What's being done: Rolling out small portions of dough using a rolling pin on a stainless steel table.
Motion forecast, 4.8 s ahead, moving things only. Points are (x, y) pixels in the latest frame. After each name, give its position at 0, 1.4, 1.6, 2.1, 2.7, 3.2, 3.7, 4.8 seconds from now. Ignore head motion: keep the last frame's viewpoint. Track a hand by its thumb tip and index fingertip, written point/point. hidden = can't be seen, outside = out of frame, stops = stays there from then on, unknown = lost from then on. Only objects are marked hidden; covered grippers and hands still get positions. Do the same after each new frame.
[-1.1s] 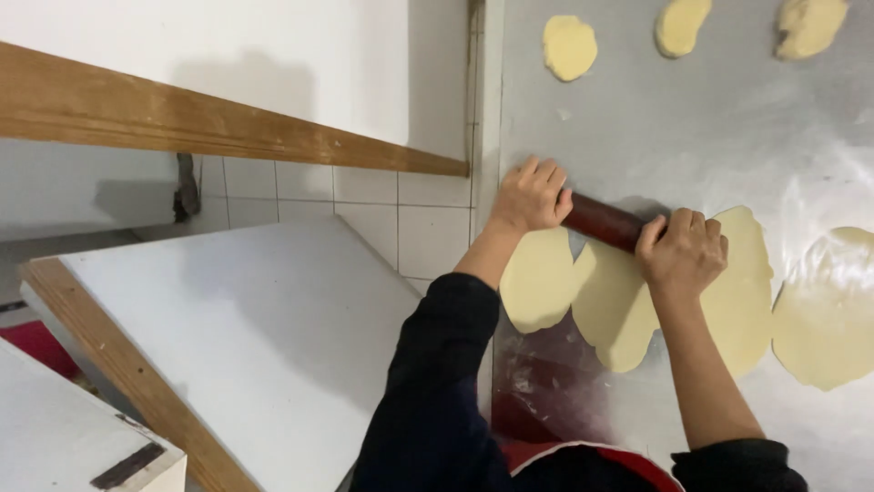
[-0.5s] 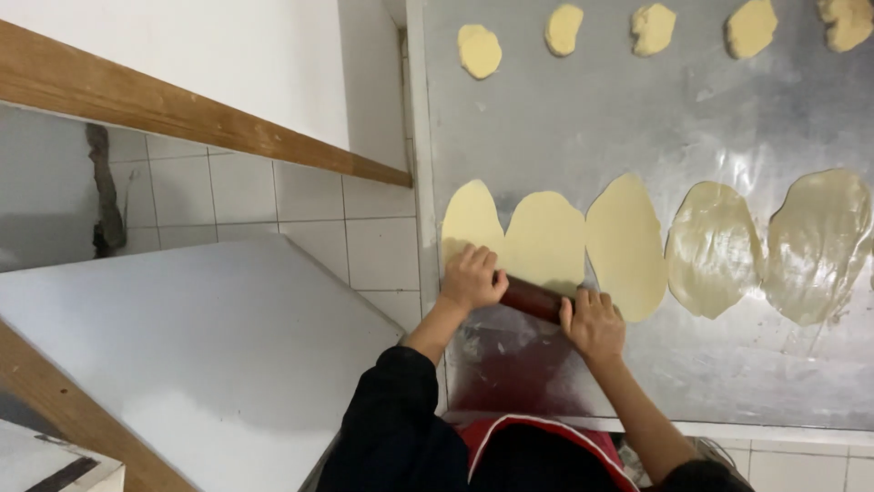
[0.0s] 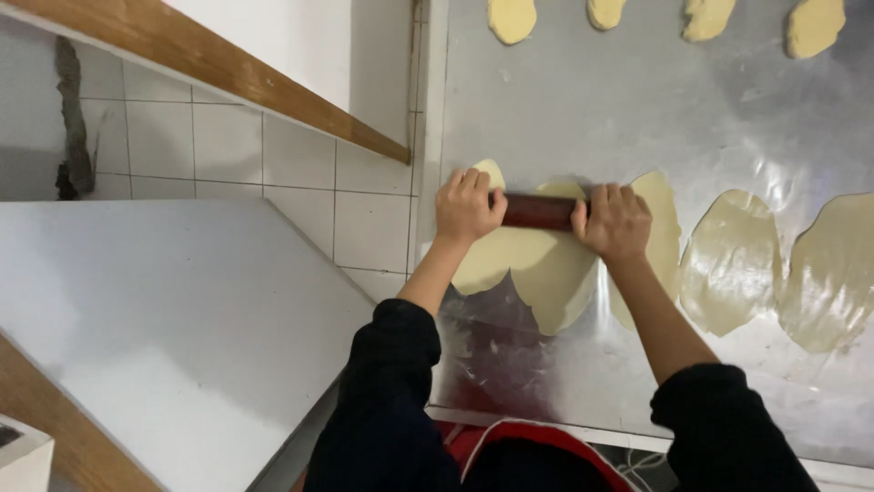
dark red-brown rolling pin: (539, 212) (514, 222) (518, 205) (513, 320) (552, 202) (602, 315) (641, 251) (712, 325)
left hand: (495, 190)/(484, 191) (478, 186)/(468, 181) (484, 167)/(474, 159) (506, 264)/(499, 251) (524, 158)/(518, 147) (565, 278)/(556, 272) (600, 220)/(593, 213) (672, 286)/(662, 279)
right hand: (584, 201)/(598, 201) (563, 222)/(569, 233) (567, 208)/(573, 221) (546, 336)/(550, 345) (595, 208)/(604, 216) (643, 314)/(654, 322) (683, 255)/(693, 254) (761, 323)/(767, 329)

